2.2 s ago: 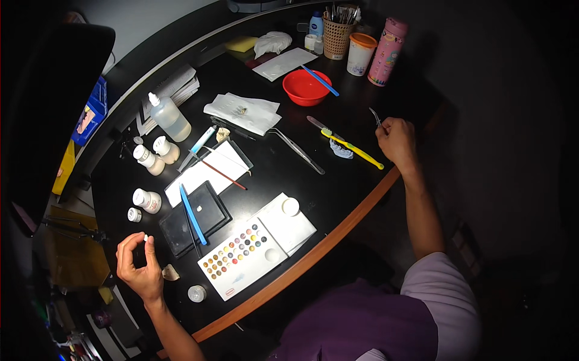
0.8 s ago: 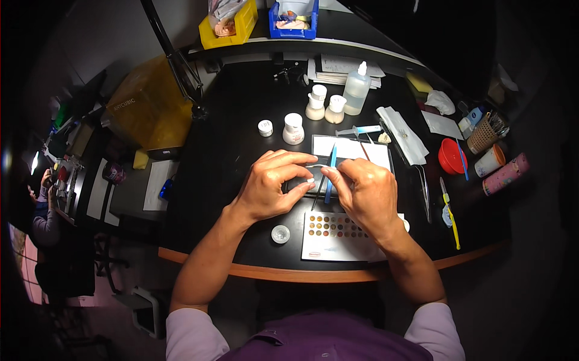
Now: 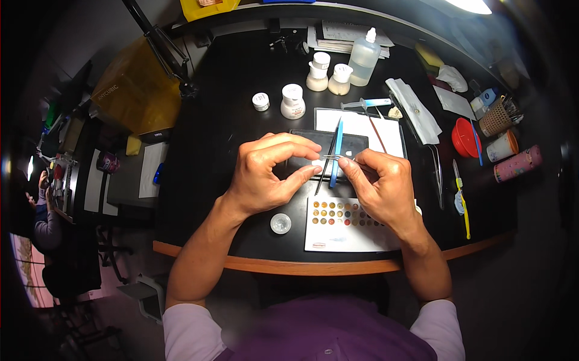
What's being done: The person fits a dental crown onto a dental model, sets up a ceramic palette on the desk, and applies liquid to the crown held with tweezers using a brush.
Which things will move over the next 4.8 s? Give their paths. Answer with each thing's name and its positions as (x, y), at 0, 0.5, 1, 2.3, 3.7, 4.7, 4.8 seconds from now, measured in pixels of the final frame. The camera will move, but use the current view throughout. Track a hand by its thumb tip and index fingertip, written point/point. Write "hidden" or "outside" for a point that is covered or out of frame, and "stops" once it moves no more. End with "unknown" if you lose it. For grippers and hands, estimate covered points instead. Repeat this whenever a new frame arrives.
small white dental crown: (317, 162) (319, 154) (309, 145) (315, 149) stops
left hand: (313, 170)/(313, 159) (319, 160)/(318, 150) (308, 151)/(308, 138) (314, 156)/(313, 141) (313, 155)/(313, 142) stops
right hand: (340, 163)/(355, 174) (325, 164)/(336, 175) (335, 157)/(348, 168) (340, 161)/(345, 159) (335, 159)/(350, 165) (336, 160)/(346, 170) (335, 160)/(346, 170)

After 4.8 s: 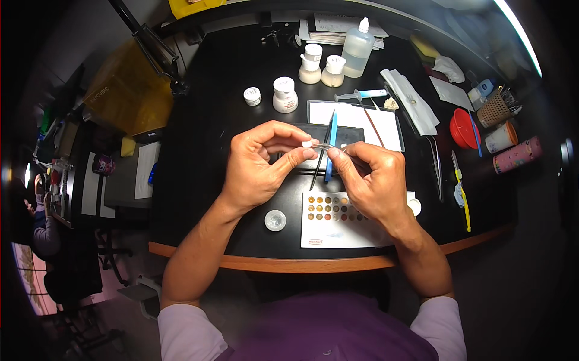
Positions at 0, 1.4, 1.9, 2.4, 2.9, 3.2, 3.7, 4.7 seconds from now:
curved metal locking tweezers: (337, 150) (331, 149) (331, 148) (336, 147) (337, 150) (339, 150) (337, 149) (340, 167)
left hand: (309, 151)/(308, 138) (307, 146)/(304, 131) (304, 147)/(301, 133) (304, 148)/(303, 133) (305, 150)/(305, 135) (305, 149)/(306, 135) (310, 150)/(308, 136) (321, 155)/(322, 147)
right hand: (330, 153)/(342, 162) (327, 153)/(336, 160) (330, 153)/(338, 161) (331, 151)/(340, 157) (332, 153)/(338, 155) (336, 155)/(340, 155) (336, 153)/(338, 156) (343, 154)/(323, 174)

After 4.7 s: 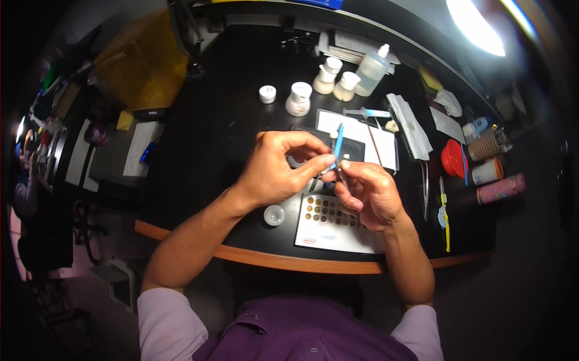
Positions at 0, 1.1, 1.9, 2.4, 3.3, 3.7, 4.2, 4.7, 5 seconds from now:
small white dental crown: hidden (237, 58) (250, 64) (273, 83) (289, 95) (291, 98) (297, 112) (299, 111) (304, 112)
curved metal locking tweezers: (340, 173) (240, 109) (242, 107) (259, 96) (264, 110) (270, 111) (277, 116) (276, 120) (282, 123)
left hand: (325, 160)/(327, 154) (223, 80)/(243, 75) (238, 84)/(252, 80) (263, 100)/(266, 96) (276, 108)/(275, 104) (277, 111)/(275, 107) (286, 119)/(285, 113) (288, 120)/(287, 114) (291, 125)/(288, 118)
right hand: (344, 163)/(323, 178) outside outside (430, 240)/(428, 233) (353, 325)/(354, 325) (355, 326)/(353, 323) (358, 317)/(356, 312) (366, 308)/(358, 302) (361, 314)/(353, 310)

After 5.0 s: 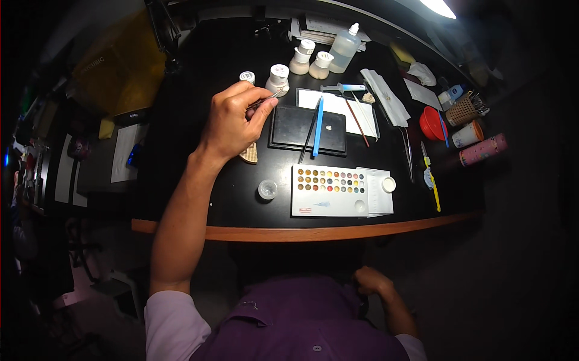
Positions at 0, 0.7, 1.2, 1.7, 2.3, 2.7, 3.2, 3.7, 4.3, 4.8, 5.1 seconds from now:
small white dental crown: (285, 88) (269, 87) (288, 103) (274, 86) (256, 77) (260, 84) (265, 81) (264, 79) (275, 87) (275, 92) (279, 92)
curved metal locking tweezers: (264, 100) (248, 97) (275, 116) (260, 96) (238, 90) (240, 97) (248, 92) (249, 90) (253, 98) (257, 102) (260, 102)
thin black-handled brush: (307, 138) (307, 138) (307, 138) (307, 138) (307, 138) (307, 138) (307, 138) (297, 144) (423, 189) (402, 197) (400, 196)
left hand: (273, 101)/(270, 95) (259, 97)/(255, 94) (277, 122)/(273, 113) (267, 96)/(264, 91) (245, 88)/(242, 85) (249, 93)/(248, 91) (252, 92)/(250, 88) (251, 92)/(248, 88) (260, 97)/(260, 93) (261, 102)/(263, 98) (264, 104)/(265, 98)
right hand: (363, 286)/(354, 283) (311, 236)/(310, 222) (314, 223)/(309, 206) (291, 243)/(283, 223) (339, 330)/(339, 324) (373, 155)/(372, 151) (324, 119)/(314, 119) (319, 123)/(307, 123) (410, 182)/(417, 181) (388, 191)/(386, 193) (384, 190)/(383, 193)

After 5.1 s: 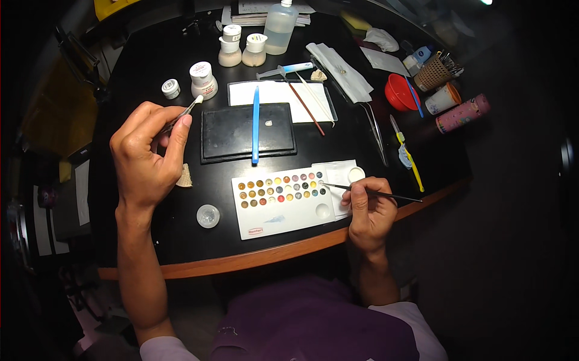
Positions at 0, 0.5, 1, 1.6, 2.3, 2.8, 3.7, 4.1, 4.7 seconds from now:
small white dental crown: (199, 98) (200, 99) (197, 98) (196, 98) (179, 93) (180, 92) (181, 91) (192, 94) (188, 100)
curved metal locking tweezers: (179, 117) (179, 117) (178, 116) (178, 115) (169, 103) (169, 104) (161, 112) (171, 116) (171, 117)
thin black-handled brush: (373, 192) (371, 191) (364, 216) (375, 214) (229, 348) (387, 182) (347, 216) (367, 218) (357, 205)
left hand: (184, 118)/(185, 111) (185, 117)/(184, 111) (182, 117)/(182, 113) (181, 115)/(181, 113) (171, 107)/(172, 102) (168, 110)/(167, 105) (168, 111)/(165, 106) (173, 114)/(178, 108) (171, 121)/(175, 121)
right hand: (353, 186)/(353, 189) (353, 185)/(353, 188) (352, 206)/(355, 202) (370, 205)/(369, 216) outside/(305, 355) (397, 199)/(372, 180) (340, 207)/(324, 196) (361, 210)/(347, 192) (349, 201)/(348, 195)

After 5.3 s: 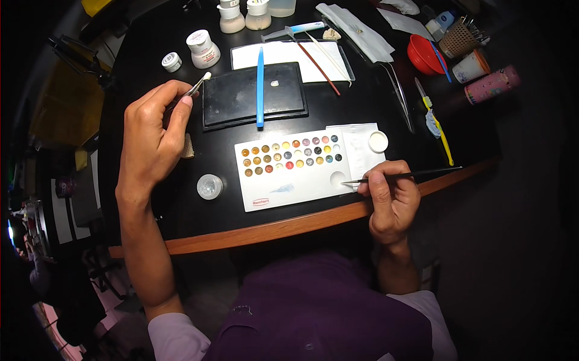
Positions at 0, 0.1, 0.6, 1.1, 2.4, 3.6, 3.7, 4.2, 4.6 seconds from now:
small white dental crown: (207, 76) (210, 77) (211, 79) (209, 81) (239, 149) (247, 124) (246, 125) (246, 130) (241, 126)
curved metal locking tweezers: (189, 93) (193, 93) (192, 96) (187, 101) (209, 156) (216, 132) stops
thin black-handled brush: (403, 175) (402, 175) (399, 174) (400, 169) (404, 178) (307, 195) (298, 199) (295, 207) (307, 211)
small clear jar: (210, 187) (210, 187) (210, 187) (210, 187) (211, 185) (228, 155) stops
left hand: (186, 98)/(191, 98) (189, 99)/(192, 97) (189, 100)/(193, 98) (184, 108)/(187, 103) (200, 196)/(208, 171) (223, 169)/(224, 140) (224, 169)/(226, 140) (226, 173)/(231, 145) (226, 169)/(228, 138)
right hand: (372, 172)/(369, 176) (372, 172)/(369, 176) (368, 171)/(368, 176) (366, 168)/(366, 175) (380, 170)/(381, 173) (262, 180)/(268, 174) (261, 184)/(260, 176) (265, 195)/(262, 184) (277, 199)/(275, 190)

